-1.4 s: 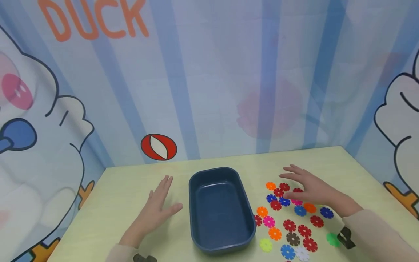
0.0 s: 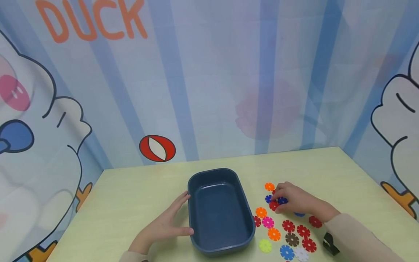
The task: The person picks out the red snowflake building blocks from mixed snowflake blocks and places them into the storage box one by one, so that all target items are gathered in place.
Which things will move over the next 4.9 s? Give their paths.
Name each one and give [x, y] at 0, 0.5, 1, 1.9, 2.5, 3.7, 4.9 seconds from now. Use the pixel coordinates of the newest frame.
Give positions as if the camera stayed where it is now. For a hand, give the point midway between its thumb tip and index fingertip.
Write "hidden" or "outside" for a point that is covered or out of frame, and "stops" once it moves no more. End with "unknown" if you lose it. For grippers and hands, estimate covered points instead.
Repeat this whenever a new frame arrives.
red snowflake block: [274, 206] [274, 205] [272, 198] [223, 210] [210, 225] [210, 238] [209, 240]
right hand: [267, 201] [266, 201] [266, 191] [221, 202] [208, 215] [211, 226] [216, 212]

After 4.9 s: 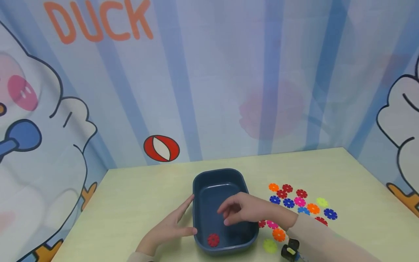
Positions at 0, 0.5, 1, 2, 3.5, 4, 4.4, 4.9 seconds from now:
red snowflake block: [262, 223] [262, 223] [262, 223] [260, 221] [261, 218] [262, 213] [262, 194] [244, 192]
right hand: [221, 212] [242, 201] [253, 203] [253, 213] [255, 214] [256, 206] [256, 190] [240, 187]

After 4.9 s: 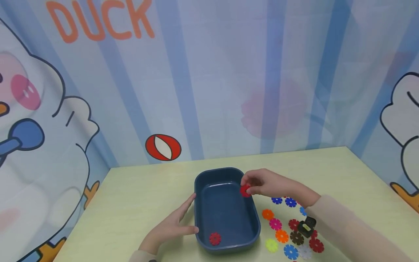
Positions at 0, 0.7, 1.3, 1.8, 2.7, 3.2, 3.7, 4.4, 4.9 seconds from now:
red snowflake block: [246, 191] [221, 203] [216, 212] [214, 217] [214, 222] stops
right hand: [242, 186] [218, 197] [214, 204] [213, 209] [213, 213] [214, 213] [219, 200] [251, 193] [272, 204]

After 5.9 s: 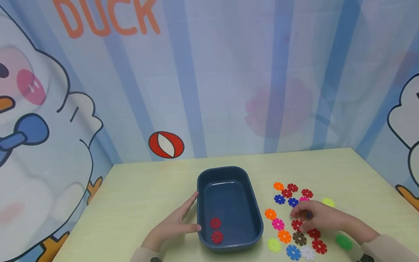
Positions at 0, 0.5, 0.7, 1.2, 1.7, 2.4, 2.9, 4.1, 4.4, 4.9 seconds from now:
red snowflake block: [297, 225] [298, 225] [298, 224] [298, 223] [297, 222] [293, 219] [285, 203] [230, 201] [224, 200] [218, 207]
right hand: [288, 217] [288, 218] [287, 218] [288, 218] [286, 217] [284, 210] [275, 195] [227, 193] [221, 192] [217, 198]

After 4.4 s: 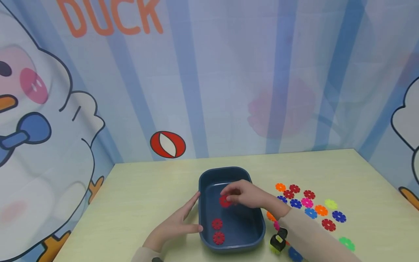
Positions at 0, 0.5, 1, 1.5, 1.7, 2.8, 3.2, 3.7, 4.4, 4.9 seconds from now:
red snowflake block: [226, 201] [220, 207] [218, 210] stops
right hand: [223, 193] [218, 198] [218, 201] [220, 201] [220, 202] [237, 186] [259, 178] [277, 177] [285, 182] [285, 184]

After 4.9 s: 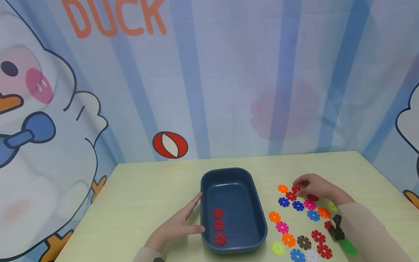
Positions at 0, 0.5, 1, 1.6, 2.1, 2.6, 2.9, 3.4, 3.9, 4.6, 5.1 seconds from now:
red snowflake block: [297, 190] [297, 189] [296, 188] [283, 178] [259, 179] [239, 186] [233, 188] [224, 191] [222, 198] [223, 202] [221, 204]
right hand: [288, 185] [288, 185] [288, 183] [275, 172] [254, 173] [235, 179] [229, 181] [222, 185] [220, 191] [223, 194] [222, 195]

